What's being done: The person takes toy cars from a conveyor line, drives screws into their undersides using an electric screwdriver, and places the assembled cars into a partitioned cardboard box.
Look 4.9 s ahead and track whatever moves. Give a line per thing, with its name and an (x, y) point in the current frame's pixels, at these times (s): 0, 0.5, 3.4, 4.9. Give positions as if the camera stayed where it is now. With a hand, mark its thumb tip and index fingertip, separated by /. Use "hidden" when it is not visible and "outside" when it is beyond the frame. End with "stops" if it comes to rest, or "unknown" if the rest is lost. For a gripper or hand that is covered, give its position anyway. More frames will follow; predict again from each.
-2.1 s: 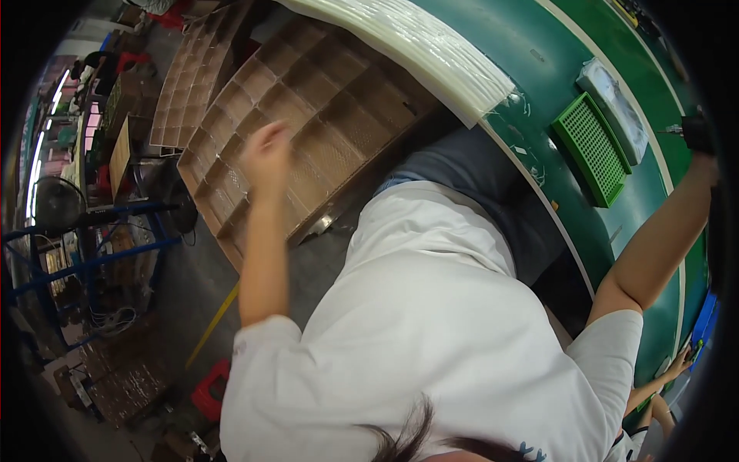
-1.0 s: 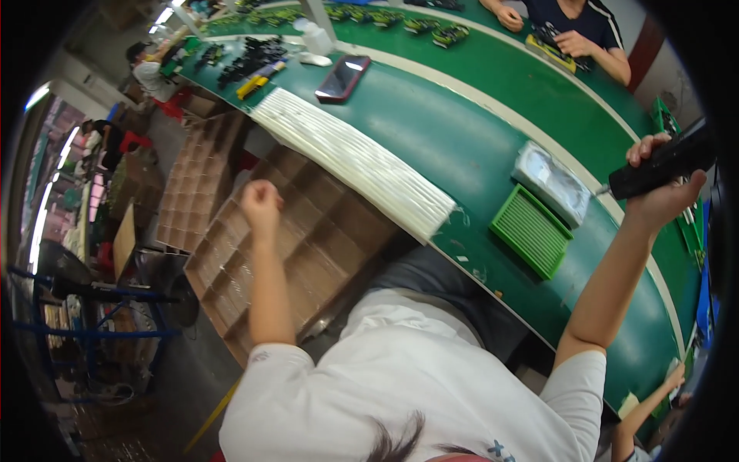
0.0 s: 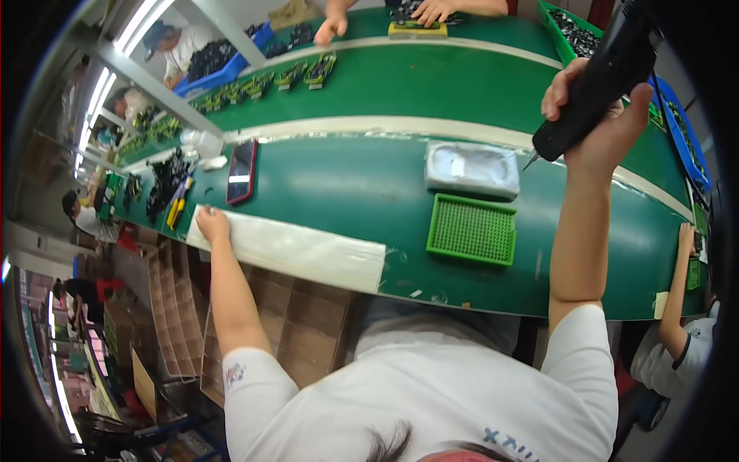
black electric screwdriver: (600, 83) (655, 130) (583, 142) (558, 222)
green and black toy car: hidden (521, 87) (475, 166) (480, 165)
left hand: (218, 205)/(210, 205) (288, 144)/(280, 135) (484, 180)/(484, 161) (479, 179)/(473, 159)

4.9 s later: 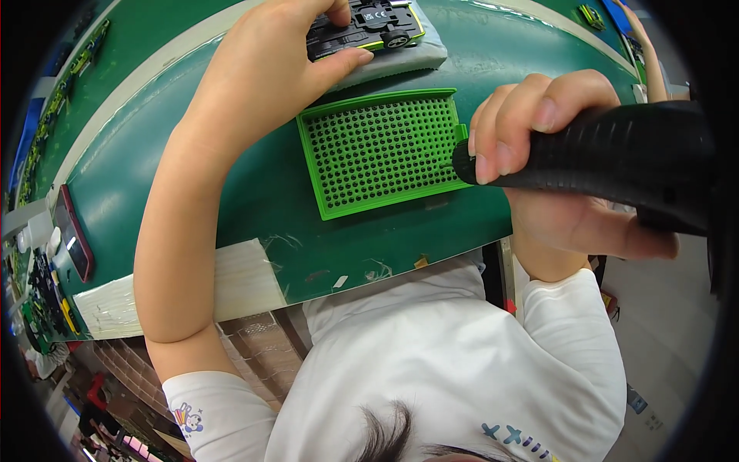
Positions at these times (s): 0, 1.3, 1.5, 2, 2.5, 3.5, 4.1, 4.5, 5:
black electric screwdriver: (606, 156) hidden outside outside outside (612, 130) (619, 133) (621, 67) hidden
green and black toy car: (364, 28) (358, 37) (364, 35) (361, 34) (362, 32) (358, 25) (334, 35) (331, 40) (331, 47)
left hand: (354, 56)/(331, 26) (349, 67)/(331, 36) (351, 67)/(333, 35) (347, 66)/(332, 32) (348, 57)/(327, 30) (357, 55)/(334, 29) (306, 85)/(246, 16) (312, 98)/(265, 30) (313, 92)/(272, 34)

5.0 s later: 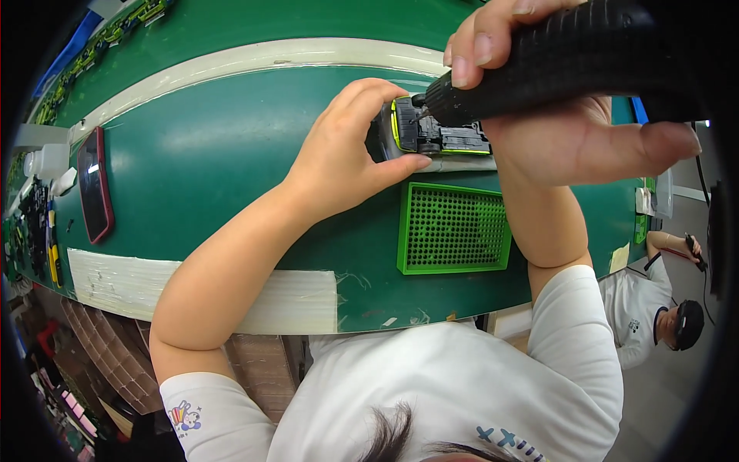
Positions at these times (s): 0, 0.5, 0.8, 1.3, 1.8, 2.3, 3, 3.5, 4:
black electric screwdriver: (566, 64) (539, 52) (566, 45) (684, 181) (681, 135) (677, 118) (686, 121) (649, 426) (636, 434)
green and black toy car: (445, 129) (447, 133) (460, 133) (406, 114) (135, 256) (241, 103) (248, 76) (199, 181) (223, 157)
left hand: (415, 159)/(402, 93) (419, 164)/(404, 98) (423, 160)/(411, 96) (395, 145)/(364, 62) (161, 226)/(111, 189) (265, 116)/(242, 89) (262, 91)/(239, 69) (217, 185)/(188, 152) (237, 168)/(207, 133)
right hand: (682, 240)/(502, 11) (663, 164)/(472, 40) (669, 160)/(479, 39) (699, 246)/(685, 142) unknown

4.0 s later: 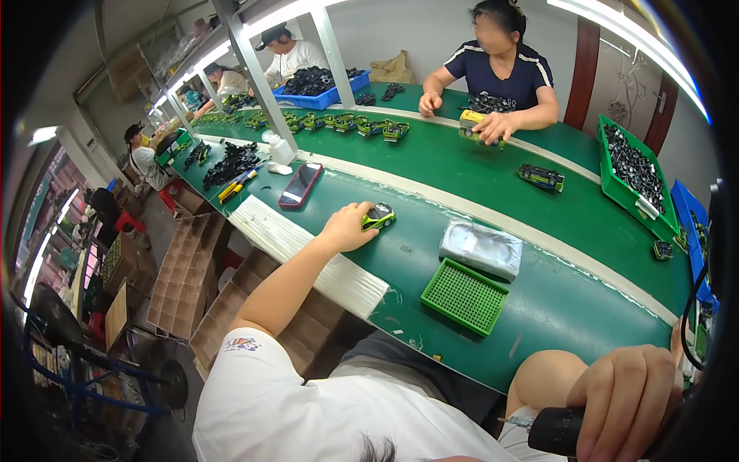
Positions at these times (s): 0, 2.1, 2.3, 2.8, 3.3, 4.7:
black electric screwdriver: (600, 433) (666, 220) (649, 168) (602, 157) (603, 183) (614, 238)
green and black toy car: (372, 218) (250, 284) (260, 272) hidden hidden (269, 259)
left hand: (373, 231)/(370, 207) (251, 270)/(254, 276) (265, 256)/(265, 263) (302, 215)/(301, 219) (310, 225)/(304, 227) (336, 281)/(330, 266)

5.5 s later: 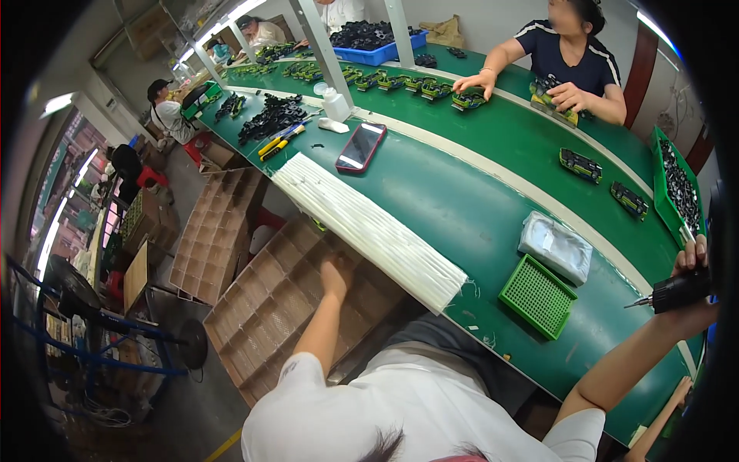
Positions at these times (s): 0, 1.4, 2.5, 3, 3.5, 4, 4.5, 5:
black electric screwdriver: (684, 290) (698, 292) (649, 300) (630, 301) (607, 286) (607, 286) (608, 295) (630, 272)
green and black toy car: (581, 165) (594, 173) (562, 243) stops
left hand: (343, 256)/(340, 251) (585, 187)/(586, 172) (548, 254)/(557, 233) (555, 251)/(556, 236) (554, 249)/(559, 236) (561, 252)/(566, 237) (556, 251)/(557, 238) (555, 250)/(556, 237)

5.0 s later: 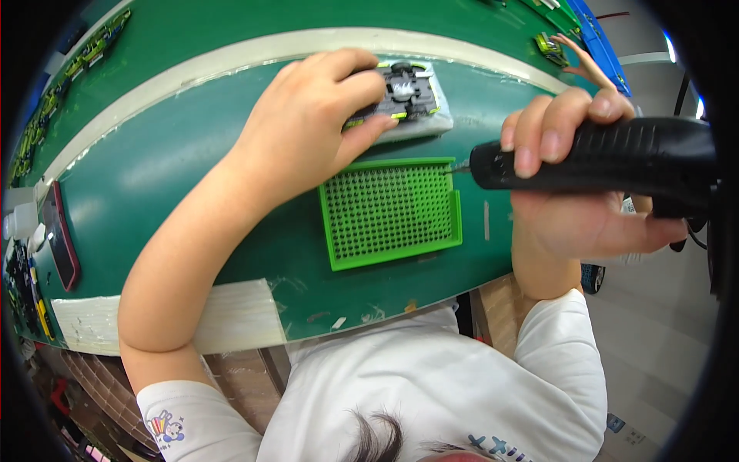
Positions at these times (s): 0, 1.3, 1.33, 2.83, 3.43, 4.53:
black electric screwdriver: (600, 158) (564, 41) (558, 37) (587, 168) (592, 158) outside
green and black toy car: (383, 96) (380, 104) (381, 104) (377, 96) (361, 95) (346, 105)
left hand: (378, 118)/(366, 97) (367, 135)/(364, 107) (368, 133)/(364, 107) (383, 113)/(374, 83) (334, 145)/(288, 52) (334, 147)/(303, 84)
right hand: (679, 267)/(607, 95) (657, 122)/(511, 9) (650, 115)/(512, 9) (623, 272)/(506, 139) (639, 262)/(526, 122) (629, 74)/outside

